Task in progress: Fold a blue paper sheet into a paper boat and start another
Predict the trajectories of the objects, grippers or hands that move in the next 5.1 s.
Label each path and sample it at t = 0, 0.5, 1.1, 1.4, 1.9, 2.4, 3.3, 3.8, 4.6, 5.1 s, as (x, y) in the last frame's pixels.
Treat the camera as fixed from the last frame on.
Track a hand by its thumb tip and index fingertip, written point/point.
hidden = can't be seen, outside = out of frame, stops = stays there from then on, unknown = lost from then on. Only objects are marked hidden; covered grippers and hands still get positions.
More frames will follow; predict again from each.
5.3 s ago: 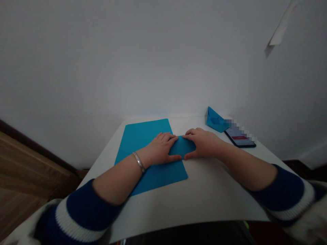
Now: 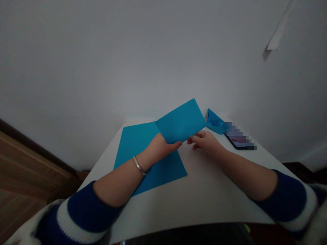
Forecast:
blue folded paper sheet: (182, 122) (177, 120) (182, 122) (191, 117) (195, 117) (192, 119) (186, 123) (186, 122) (185, 138) (181, 144)
left hand: (181, 142)/(181, 133) (177, 139)/(175, 129) (179, 138)/(178, 135) (169, 126)/(169, 137) (176, 134)/(175, 135) (174, 130)/(174, 136) (177, 145)/(179, 147) (172, 142)/(174, 143) (170, 144)/(170, 134) (169, 141)/(169, 122)
right hand: (188, 139)/(188, 140) (201, 125)/(202, 127) (189, 134)/(190, 133) (193, 130)/(196, 130) (195, 129)/(197, 130) (194, 131)/(195, 132) (195, 131)/(200, 133) (195, 130)/(198, 129) (195, 158)/(182, 159) (199, 165)/(190, 166)

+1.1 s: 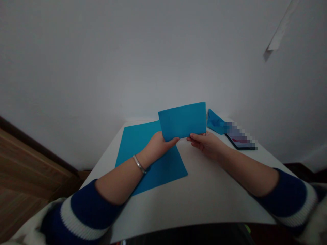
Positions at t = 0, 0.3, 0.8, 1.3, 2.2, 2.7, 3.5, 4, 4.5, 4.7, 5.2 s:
blue folded paper sheet: (183, 121) (191, 117) (196, 116) (192, 118) (187, 122) (187, 121) (185, 138) (182, 143) stops
left hand: (179, 138)/(178, 134) (170, 125)/(170, 136) (176, 133)/(175, 134) (174, 129)/(174, 135) (177, 145)/(179, 146) (173, 141)/(174, 142) (170, 143)/(170, 133) (170, 140)/(170, 121) (178, 157)/(185, 147) (179, 155)/(184, 147) (182, 159)/(182, 144)
right hand: (189, 134)/(191, 132) (194, 129)/(196, 130) (196, 128)/(197, 129) (195, 131)/(196, 131) (195, 130)/(200, 132) (195, 130)/(198, 128) (196, 157)/(182, 158) (200, 164)/(191, 165) (194, 153)/(196, 154) (194, 147)/(198, 151) (189, 144)/(196, 145)

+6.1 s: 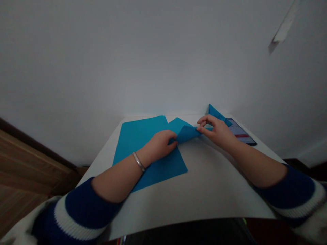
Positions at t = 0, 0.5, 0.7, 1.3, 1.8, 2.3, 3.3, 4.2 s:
left hand: (177, 143)/(176, 143) (171, 135)/(169, 133) (170, 137)/(166, 125) (177, 144)/(177, 137) (182, 141)/(177, 141) (175, 134)/(175, 137) (180, 140)/(177, 141) (163, 134)/(163, 134)
right hand: (197, 128)/(198, 124) (195, 131)/(203, 114) (195, 136)/(200, 116) (191, 144)/(186, 139) (190, 139)/(188, 140) (197, 135)/(192, 136) (187, 141)/(188, 143) (201, 134)/(195, 133)

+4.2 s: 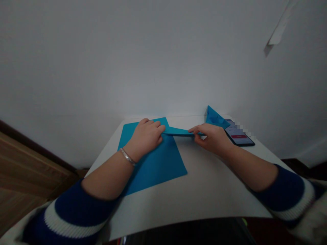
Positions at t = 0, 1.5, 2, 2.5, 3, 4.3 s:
blue folded paper sheet: (180, 132) (182, 133) (178, 139) (176, 139) (181, 142) (183, 141)
left hand: (160, 134)/(160, 134) (175, 147)/(172, 143) (163, 130)/(168, 124) (163, 133)/(163, 130) (177, 156)/(181, 141) (181, 159)/(183, 142)
right hand: (198, 134)/(192, 133) (194, 136)/(188, 135) (198, 149)/(188, 150) (190, 155)/(184, 155) (188, 143)/(190, 145) (188, 141)/(192, 140)

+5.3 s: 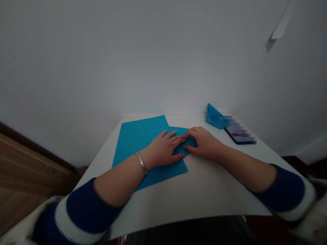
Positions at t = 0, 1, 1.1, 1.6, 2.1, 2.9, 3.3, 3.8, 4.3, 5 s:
blue folded paper sheet: (185, 142) (187, 141) (187, 141) (188, 141) (189, 141) (187, 139) (188, 140) (188, 141) (184, 137) (183, 119)
right hand: (187, 146)/(187, 139) (195, 148)/(196, 138) (197, 146)/(198, 138) (205, 142)/(207, 139) (206, 137)/(207, 138) (199, 145)/(203, 142) (207, 142)/(211, 141) (209, 140)/(206, 140) (193, 144)/(193, 145) (192, 130)/(190, 123)

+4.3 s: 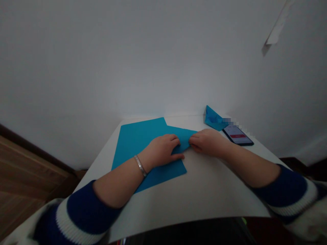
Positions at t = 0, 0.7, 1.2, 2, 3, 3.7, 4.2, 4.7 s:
blue folded paper sheet: (184, 139) (182, 121) (184, 143) (187, 143) (185, 143) (185, 144) stops
left hand: (183, 157)/(179, 146) (169, 125)/(172, 122) (167, 131)/(169, 127) (177, 146)/(182, 137) (177, 149)/(179, 137) (182, 158)/(181, 139) (184, 164)/(181, 139) (185, 163)/(182, 138)
right hand: (193, 146)/(193, 147) (191, 132)/(189, 125) (194, 136)/(190, 134) (197, 137)/(192, 133) (203, 133)/(192, 133) (195, 149)/(191, 150) (191, 144)/(195, 145) (191, 141)/(194, 142)

